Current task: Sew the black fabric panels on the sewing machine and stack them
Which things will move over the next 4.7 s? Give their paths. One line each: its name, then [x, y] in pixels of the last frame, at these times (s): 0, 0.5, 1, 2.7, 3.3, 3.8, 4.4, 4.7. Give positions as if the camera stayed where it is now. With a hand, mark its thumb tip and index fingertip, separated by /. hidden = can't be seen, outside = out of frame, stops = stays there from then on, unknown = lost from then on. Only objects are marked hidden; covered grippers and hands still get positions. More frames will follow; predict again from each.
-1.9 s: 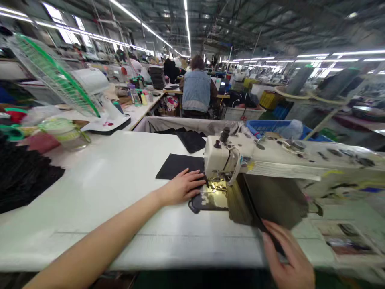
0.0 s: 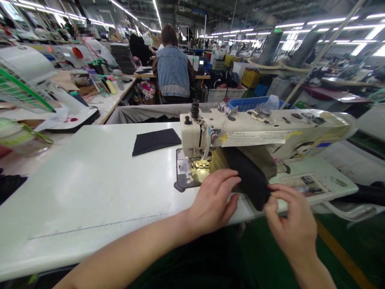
black fabric panel with olive backing: [248, 174] [245, 171] [234, 180] [169, 216] [169, 200] [168, 200] [169, 199] [164, 200]
left hand: [237, 196]/[243, 182] [246, 187]/[246, 193] [182, 160]/[186, 156] unknown
right hand: [266, 198]/[262, 198] [249, 193]/[266, 176] [243, 188]/[250, 172] [205, 219]/[189, 221] [192, 191]/[192, 174] [193, 188]/[187, 186] [193, 190]/[188, 186] [195, 193]/[190, 187]

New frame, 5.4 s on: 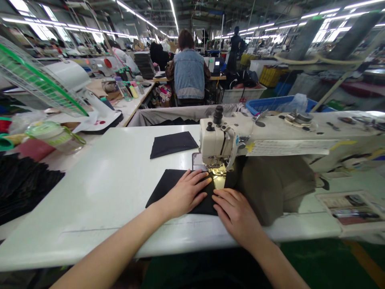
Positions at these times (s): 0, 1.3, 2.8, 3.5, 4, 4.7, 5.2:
black fabric panel with olive backing: [182, 192] [182, 179] [170, 166] [177, 195] [183, 198] [184, 191] [183, 190]
left hand: [206, 194]/[213, 182] [206, 211]/[215, 201] [185, 179]/[194, 170] [171, 201]/[183, 186] [203, 205]/[210, 184] [200, 200]/[208, 180] [204, 228]/[220, 213]
right hand: [217, 205]/[210, 198] [217, 206]/[212, 199] [223, 200]/[221, 200] [209, 209]/[202, 194] [210, 211]/[206, 200] [210, 206]/[208, 194] [221, 228]/[214, 214]

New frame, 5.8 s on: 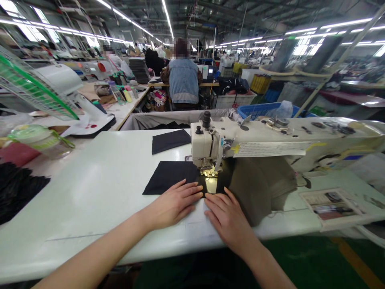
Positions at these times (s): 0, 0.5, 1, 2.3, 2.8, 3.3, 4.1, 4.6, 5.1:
black fabric panel with olive backing: [174, 177] [173, 164] [172, 162] [152, 150] stops
black fabric panel with olive backing: hidden [257, 186] [249, 192] [197, 232] [186, 209] [186, 211] [187, 211] [187, 214] [184, 214]
left hand: [195, 208]/[205, 196] [193, 185]/[202, 178] [193, 183]/[201, 176] [152, 253]/[175, 242] [164, 204]/[164, 216] [163, 206]/[157, 215] [165, 206]/[160, 214] [162, 199]/[159, 207] [185, 210]/[197, 195]
right hand: [207, 211]/[202, 202] [210, 211]/[204, 203] [213, 200]/[224, 202] [224, 264]/[209, 234] [218, 210]/[216, 193] [216, 210]/[212, 207] [219, 213]/[212, 207] [215, 212]/[212, 210] [215, 215]/[210, 208]

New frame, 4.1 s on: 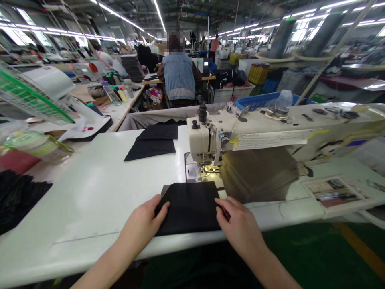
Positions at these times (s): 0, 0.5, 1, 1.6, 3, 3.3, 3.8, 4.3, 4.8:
black fabric panel with olive backing: [189, 207] [190, 210] [187, 210] [176, 193] [175, 181] [172, 168] [171, 159] [171, 159] [164, 171]
left hand: [167, 203]/[162, 211] [164, 197]/[161, 204] [187, 206]/[198, 191] [194, 199]/[204, 184] [196, 210]/[208, 198] [194, 190]/[203, 183] [193, 177]/[201, 171] [192, 176]/[200, 170] [179, 179]/[188, 173]
right hand: [221, 207]/[214, 201] [218, 206]/[214, 204] [217, 209]/[212, 203] [207, 196]/[200, 188] [209, 204]/[204, 197] [205, 192]/[202, 185] [208, 197]/[203, 189] [209, 196]/[203, 190] [213, 196]/[207, 193]

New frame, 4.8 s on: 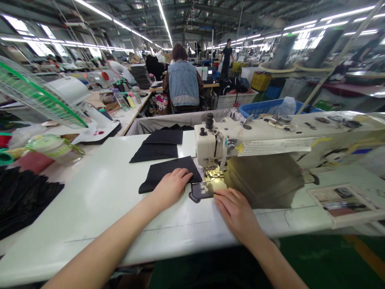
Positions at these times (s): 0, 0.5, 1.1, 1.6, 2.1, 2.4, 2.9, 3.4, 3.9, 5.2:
black fabric panel with olive backing: [171, 174] [186, 193] [189, 202] [184, 195] [183, 194] [181, 193] [180, 181] [178, 165] [177, 162] [172, 159]
left hand: [185, 183]/[193, 177] [164, 185]/[173, 168] [187, 211]/[183, 190] [202, 202]/[205, 182] [200, 201]/[206, 183] [203, 227]/[215, 213] [202, 210]/[211, 198] [200, 184]/[207, 177] [200, 180]/[206, 173] [232, 195]/[229, 182]
right hand: [218, 201]/[212, 198] [219, 198]/[213, 195] [210, 207]/[205, 193] [211, 199]/[206, 187] [212, 200]/[207, 190] [219, 221]/[212, 211] [216, 207]/[212, 200] [248, 193]/[247, 184] [258, 188]/[256, 190] [285, 174]/[296, 176]

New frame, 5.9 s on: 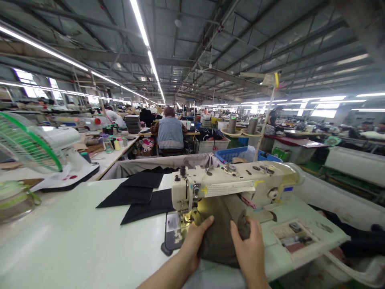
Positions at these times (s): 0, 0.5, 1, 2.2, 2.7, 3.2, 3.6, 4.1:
stack of olive fabric panels: [221, 227] [236, 281] outside outside outside [250, 276] [242, 250] [242, 245]
left hand: [215, 217]/[213, 216] outside/[224, 270] outside/[251, 275] [228, 251]/[222, 239] [233, 241]/[232, 233] [244, 267]/[232, 231] [238, 238]/[228, 215] [237, 241]/[236, 225]

